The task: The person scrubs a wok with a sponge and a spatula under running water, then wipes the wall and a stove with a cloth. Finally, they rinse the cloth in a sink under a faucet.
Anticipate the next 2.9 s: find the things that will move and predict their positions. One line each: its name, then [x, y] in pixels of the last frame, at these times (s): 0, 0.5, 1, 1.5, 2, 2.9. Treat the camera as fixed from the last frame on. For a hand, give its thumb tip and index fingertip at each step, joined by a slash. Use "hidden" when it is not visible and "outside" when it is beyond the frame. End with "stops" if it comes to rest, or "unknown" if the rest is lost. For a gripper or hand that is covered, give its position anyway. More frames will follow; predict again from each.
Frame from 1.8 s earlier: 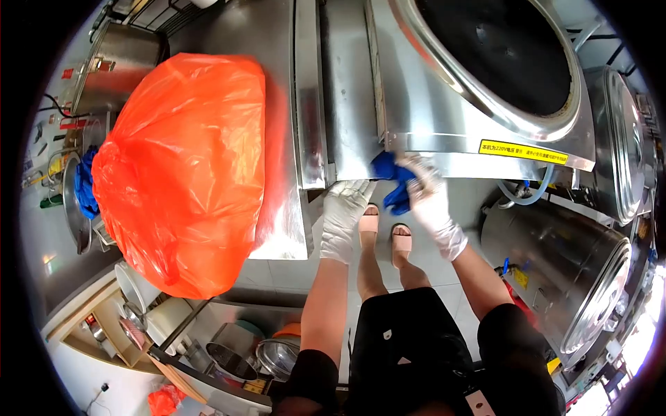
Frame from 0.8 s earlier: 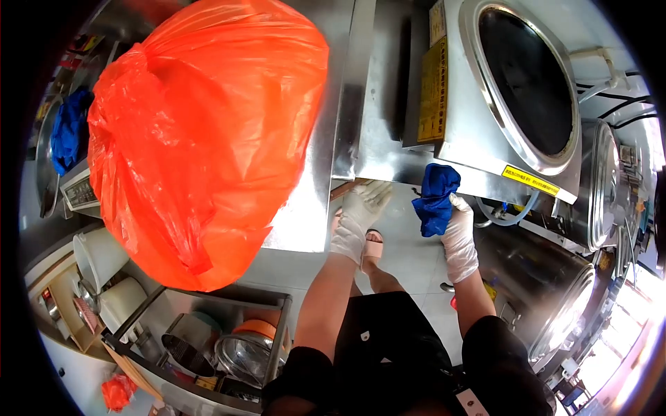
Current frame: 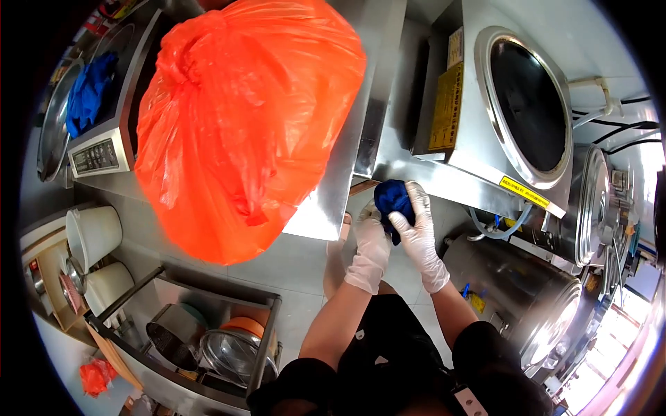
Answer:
dark blue cloth: [393, 204] [425, 209] [480, 246] [503, 255] [522, 221] [487, 189]
steel induction wok cooker: [510, 116] [510, 116] [510, 116] [513, 128] [531, 133] [535, 136]
left hand: [378, 209]/[382, 199] [371, 205]/[378, 198] [450, 194]/[457, 200] [460, 172]/[455, 179] [485, 169]/[480, 176] [508, 184]/[504, 186]
right hand: [393, 210]/[413, 182] [439, 198]/[434, 191] [496, 240]/[489, 237] [516, 256]/[510, 244] [519, 225]/[524, 221] [490, 174]/[488, 170]

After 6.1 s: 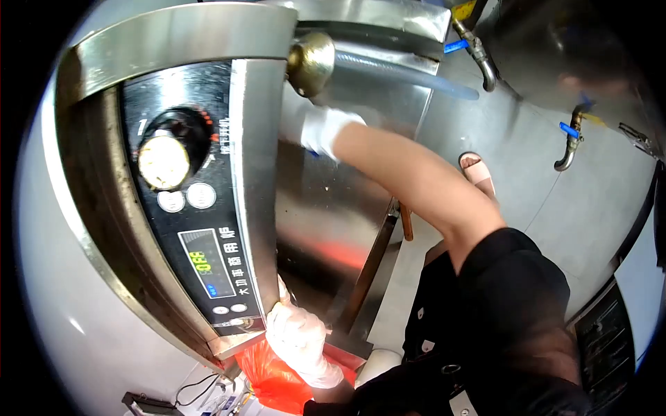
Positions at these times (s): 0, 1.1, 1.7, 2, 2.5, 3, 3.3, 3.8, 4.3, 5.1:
dark blue cloth: [312, 152] [325, 128] [302, 185] hidden hidden hidden hidden hidden hidden hidden
steel induction wok cooker: [182, 192] [177, 204] [182, 205] [174, 210] [181, 209] [173, 209] [168, 215] [157, 211] [157, 218] [160, 218]
left hand: [272, 312]/[272, 314] [272, 311]/[273, 331] [273, 311]/[272, 330] [273, 309]/[269, 327] [270, 307]/[269, 327] [272, 306]/[266, 316] [271, 308]/[282, 269] [271, 309]/[269, 325] stops
right hand: [243, 110]/[239, 115] [317, 114]/[305, 109] [317, 212]/[309, 203] [262, 148]/[253, 144] [304, 239]/[298, 238] [318, 282]/[318, 281] [247, 239]/[241, 236] [316, 295]/[317, 294] [283, 278]/[284, 274] [275, 280]/[271, 273]

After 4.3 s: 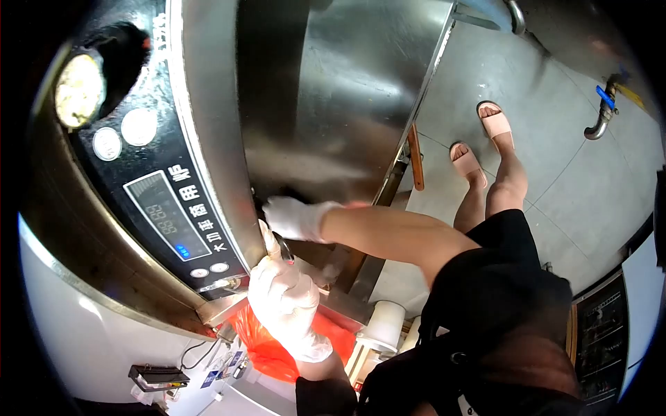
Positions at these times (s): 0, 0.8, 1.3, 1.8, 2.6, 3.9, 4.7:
dark blue cloth: hidden hidden hidden [304, 106] [366, 235] [391, 289] [339, 395]
steel induction wok cooker: [125, 172] [130, 172] [127, 169] [152, 164] [182, 169] [157, 240] [157, 240]
left hand: [254, 266]/[255, 290] [256, 271]/[257, 294] [257, 271]/[264, 233] [253, 262]/[256, 232] [281, 236]/[278, 260] [390, 369]/[385, 363] [360, 389]/[355, 386]
right hand: [282, 227]/[283, 223] [273, 230]/[269, 222] [287, 236]/[285, 229] [335, 125]/[321, 120] [384, 241]/[360, 238] [388, 289]/[382, 281] [339, 397]/[338, 392]

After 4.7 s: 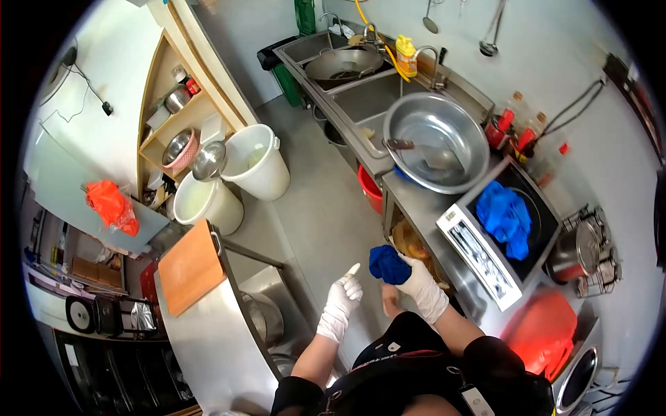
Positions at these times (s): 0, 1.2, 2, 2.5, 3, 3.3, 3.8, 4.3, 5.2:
dark blue cloth: [388, 264] [379, 87] [405, 85] [397, 75] [398, 84] [399, 79] [402, 86] stops
left hand: [350, 276]/[357, 265] [383, 83]/[382, 83] [405, 77]/[407, 80] [400, 66]/[401, 66] [387, 91]/[387, 93] [406, 73]/[407, 78] [395, 84]/[405, 90] [395, 95]/[395, 97] [393, 88]/[400, 95]
right hand: [389, 268]/[386, 257] [396, 70]/[393, 72] [436, 85]/[438, 88] [402, 72]/[402, 73] [417, 68]/[417, 69] [394, 76]/[404, 81] [402, 83]/[404, 85] [395, 88]/[394, 94] [393, 88]/[395, 90]

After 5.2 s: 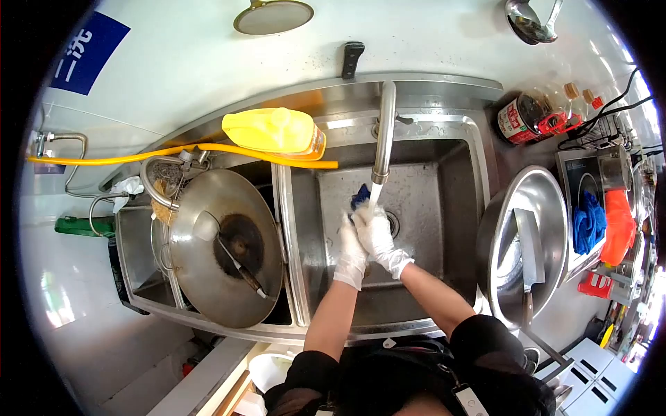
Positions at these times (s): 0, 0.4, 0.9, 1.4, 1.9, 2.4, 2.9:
dark blue cloth: [361, 198] [358, 209] [354, 222] [360, 211] [386, 204] [375, 218] [369, 219]
steel swivel faucet: [385, 125] [385, 125] [385, 125] [385, 125] [385, 125] [385, 125] [406, 122]
left hand: [346, 210]/[367, 207] [358, 211]/[369, 209] [318, 209]/[326, 215] [353, 200]/[360, 196] [365, 200]/[375, 208] [368, 210]/[384, 210] [366, 216]/[379, 216]
right hand: [355, 216]/[358, 213] [352, 218]/[362, 223] [408, 181]/[404, 189] [366, 209]/[369, 197] [374, 230]/[379, 222] [416, 141]/[416, 136] [388, 101]/[389, 100]

